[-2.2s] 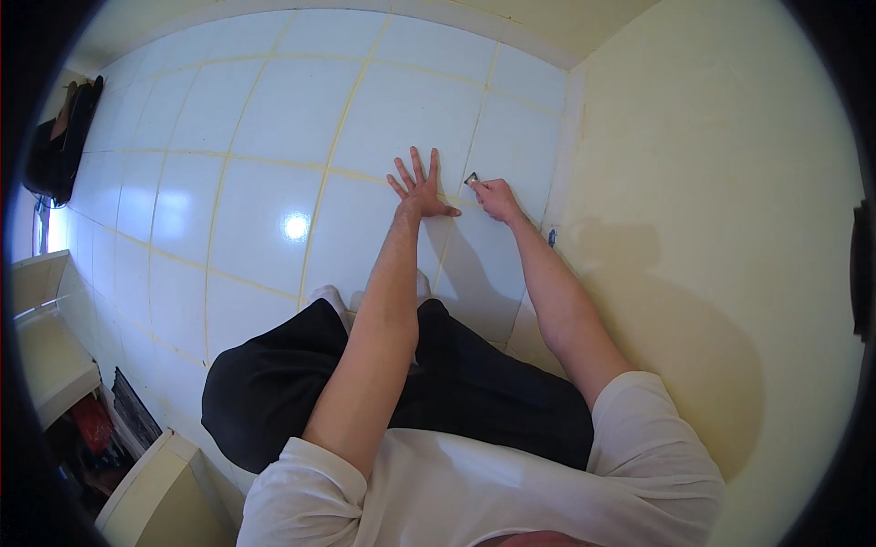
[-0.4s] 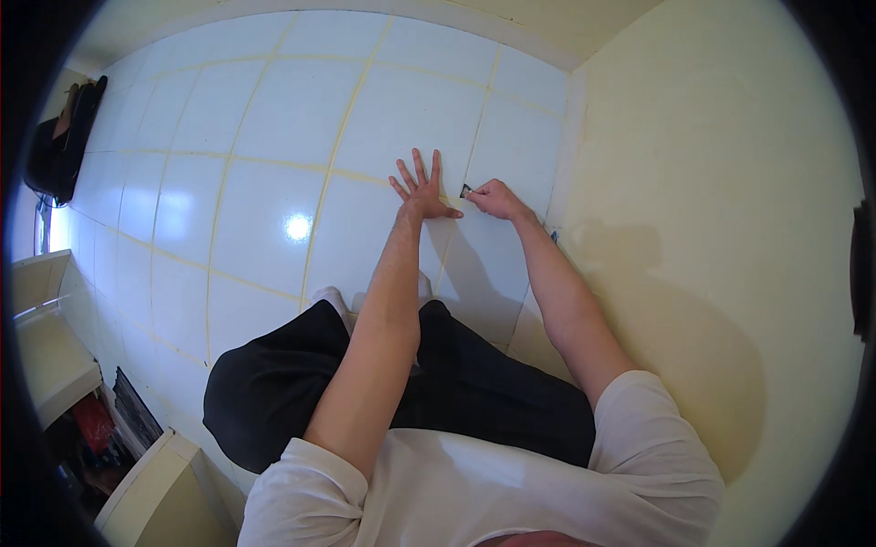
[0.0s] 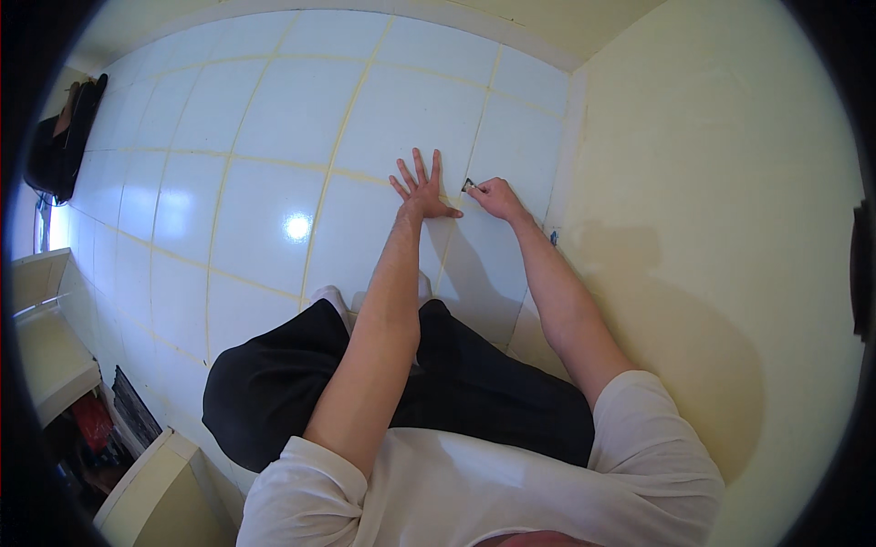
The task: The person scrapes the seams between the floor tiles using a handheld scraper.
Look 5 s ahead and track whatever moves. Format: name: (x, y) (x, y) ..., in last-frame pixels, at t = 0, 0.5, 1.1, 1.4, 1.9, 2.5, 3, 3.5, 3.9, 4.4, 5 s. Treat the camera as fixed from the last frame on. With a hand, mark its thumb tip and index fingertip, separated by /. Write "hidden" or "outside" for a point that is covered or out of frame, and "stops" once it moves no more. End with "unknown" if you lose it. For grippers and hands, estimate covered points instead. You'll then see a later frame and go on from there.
small metal hand scraper: (469, 185) (468, 189) (466, 189) (465, 191) (468, 183) (466, 184) (464, 188) (463, 193) (462, 193) (459, 196) (471, 165)
right hand: (467, 192)/(479, 202) (466, 191)/(477, 205) (465, 191)/(476, 202) (465, 194)/(474, 200) (466, 193)/(473, 197) (465, 192)/(474, 198) (463, 195)/(472, 199) (463, 195)/(472, 200) (462, 194)/(470, 199) (459, 198)/(469, 201) (468, 167)/(475, 188)

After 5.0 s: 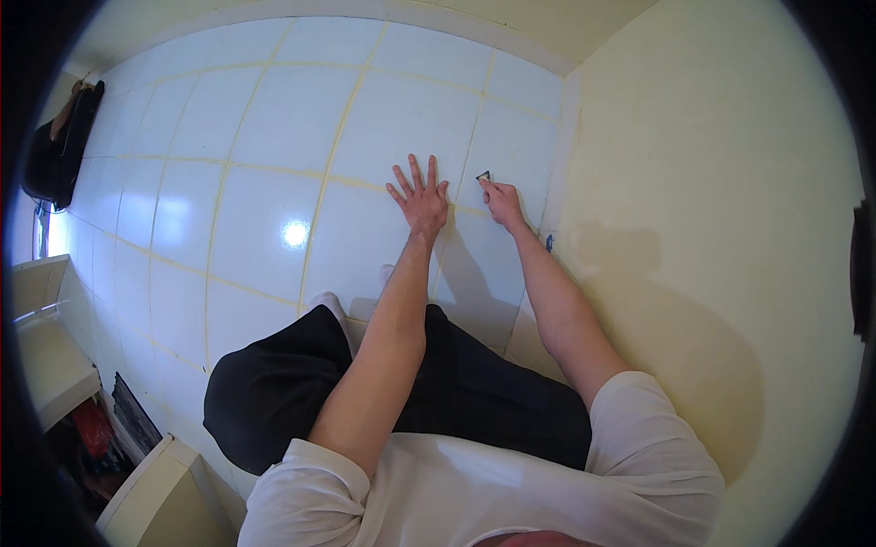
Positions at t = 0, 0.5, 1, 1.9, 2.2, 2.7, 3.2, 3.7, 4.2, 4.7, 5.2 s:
small metal hand scraper: (485, 178) (500, 185) (499, 185) (477, 177) (487, 183) (469, 188) (478, 179) stops
left hand: (449, 185)/(431, 154) (471, 191)/(448, 159) (475, 191)/(447, 158) (456, 179)/(436, 149) (478, 203)/(441, 154) (475, 209)/(436, 154) unknown

